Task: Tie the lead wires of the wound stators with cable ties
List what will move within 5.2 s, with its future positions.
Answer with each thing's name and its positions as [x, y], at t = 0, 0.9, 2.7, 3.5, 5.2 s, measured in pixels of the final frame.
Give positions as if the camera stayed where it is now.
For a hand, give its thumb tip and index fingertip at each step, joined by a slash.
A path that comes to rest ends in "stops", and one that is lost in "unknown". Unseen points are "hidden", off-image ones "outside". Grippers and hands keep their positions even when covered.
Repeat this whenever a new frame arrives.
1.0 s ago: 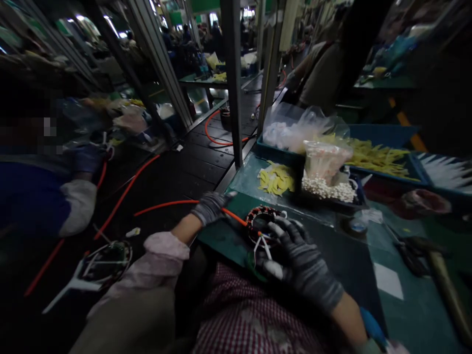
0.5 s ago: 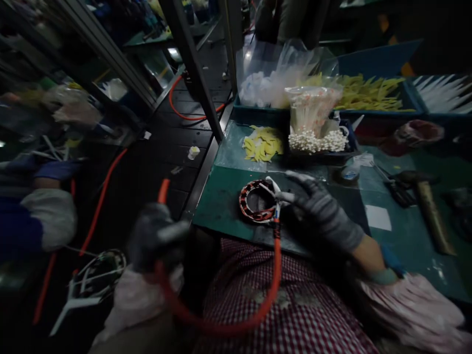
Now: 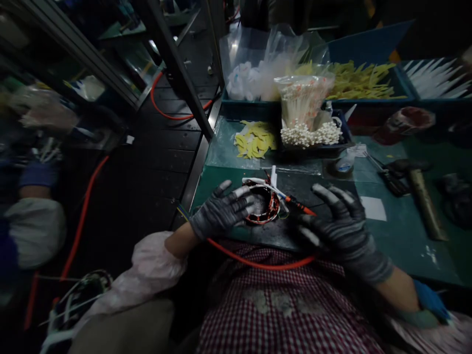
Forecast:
wound stator with orange cable: [262, 205] [254, 209] stops
curved green circuit board: hidden hidden [290, 184] [275, 197] [290, 195]
left hand: [243, 223]/[254, 217] [226, 218]/[237, 219] [227, 159]/[239, 155] [237, 151]/[238, 144] unknown
right hand: [301, 222]/[297, 218] [285, 218]/[279, 208] [283, 196]/[271, 188] [269, 206]/[266, 202] [288, 205]/[283, 199]

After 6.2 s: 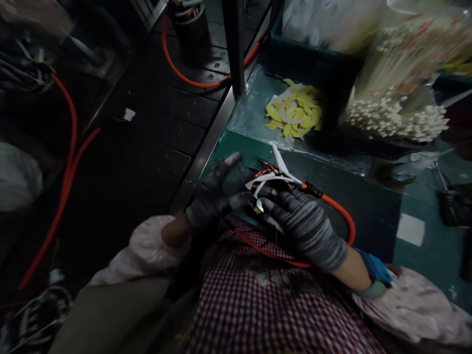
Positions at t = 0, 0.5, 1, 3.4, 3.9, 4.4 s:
wound stator with orange cable: [270, 195] [276, 206] [277, 207] [311, 214] [303, 204] [290, 185]
curved green circuit board: [260, 206] hidden hidden [289, 229] [279, 216] [295, 205]
left hand: [252, 197]/[249, 166] [269, 235]/[279, 188] [270, 236]/[281, 189] [300, 225]/[318, 194] [295, 219]/[308, 178] [284, 202]/[288, 204]
right hand: [264, 207]/[258, 198] [273, 229]/[262, 225] [274, 231]/[260, 228] [306, 233]/[301, 218] [304, 217]/[294, 201] [325, 187]/[321, 172]

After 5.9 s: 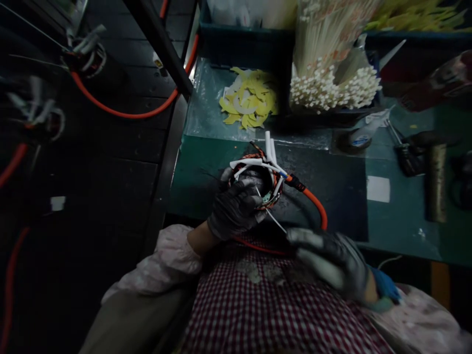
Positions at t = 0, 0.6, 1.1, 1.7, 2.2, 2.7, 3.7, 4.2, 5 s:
curved green circuit board: [266, 199] hidden hidden [266, 199] [270, 197] [267, 196] [275, 187] [277, 185] hidden
white cable tie: hidden [269, 210] [267, 201] [276, 189] [282, 173] [296, 193] [300, 169] [307, 169] [307, 169]
white cable tie: hidden hidden hidden hidden hidden hidden hidden [275, 215] [263, 179]
left hand: [263, 209]/[261, 201] [264, 210]/[268, 201] [268, 209]/[268, 202] [266, 211]/[270, 202] [247, 204]/[263, 201] [238, 196]/[245, 199] [252, 194]/[256, 191] [255, 205]/[254, 190] [251, 201]/[255, 196]

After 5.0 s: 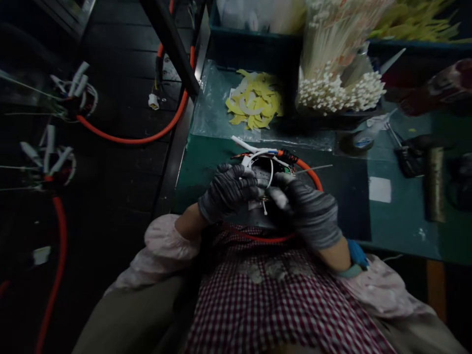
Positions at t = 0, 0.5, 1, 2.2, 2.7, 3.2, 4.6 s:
wound stator with orange cable: [267, 179] [266, 179] [266, 177] [269, 177] [268, 177] [266, 178] [275, 196]
curved green circuit board: hidden hidden hidden [283, 186] [280, 188] [278, 189] [289, 208]
small glue bottle: [363, 139] [363, 139] [363, 139] [363, 139] [332, 176] [297, 216] [303, 228]
white cable tie: [313, 169] [318, 169] [321, 167] [314, 170] [311, 171] [309, 172] [329, 214]
white cable tie: [270, 179] [268, 206] [267, 200] hidden hidden hidden [287, 240]
right hand: [271, 190]/[272, 178] [275, 192]/[270, 187] [276, 190]/[271, 188] [341, 170]/[347, 167] unknown

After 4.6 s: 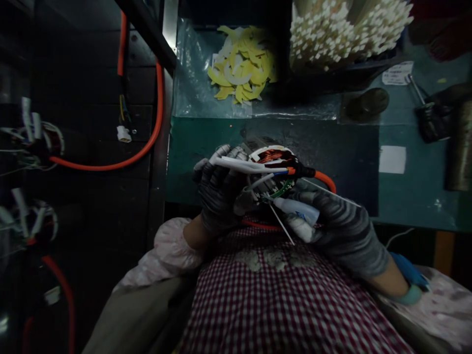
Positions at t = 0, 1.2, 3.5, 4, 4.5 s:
wound stator with orange cable: [267, 177] [307, 164] hidden hidden hidden
small glue bottle: [299, 209] [337, 196] [377, 102] stops
white cable tie: [281, 222] [315, 211] hidden hidden hidden
left hand: [250, 192]/[251, 157] [322, 154]/[313, 140] unknown
right hand: [291, 212]/[281, 195] [328, 195]/[322, 188] [228, 233]/[218, 224] outside [189, 212]/[171, 209]

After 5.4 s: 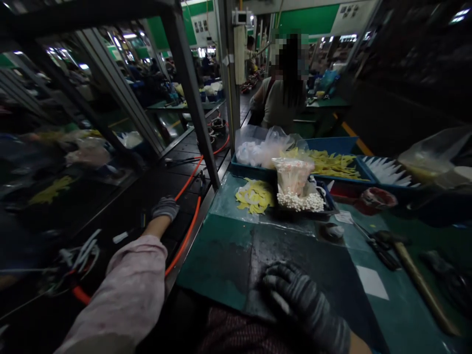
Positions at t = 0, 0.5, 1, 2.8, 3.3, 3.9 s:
wound stator with orange cable: [209, 144] [203, 151] [196, 160] [190, 170] [226, 237] [239, 258]
left hand: [180, 202]/[174, 202] [132, 167]/[136, 170] [213, 248]/[221, 234] unknown
right hand: [268, 289]/[257, 287] [261, 294]/[248, 290] [218, 229]/[219, 230] [201, 257]/[193, 255] [352, 303]/[332, 271] [256, 275]/[245, 263]

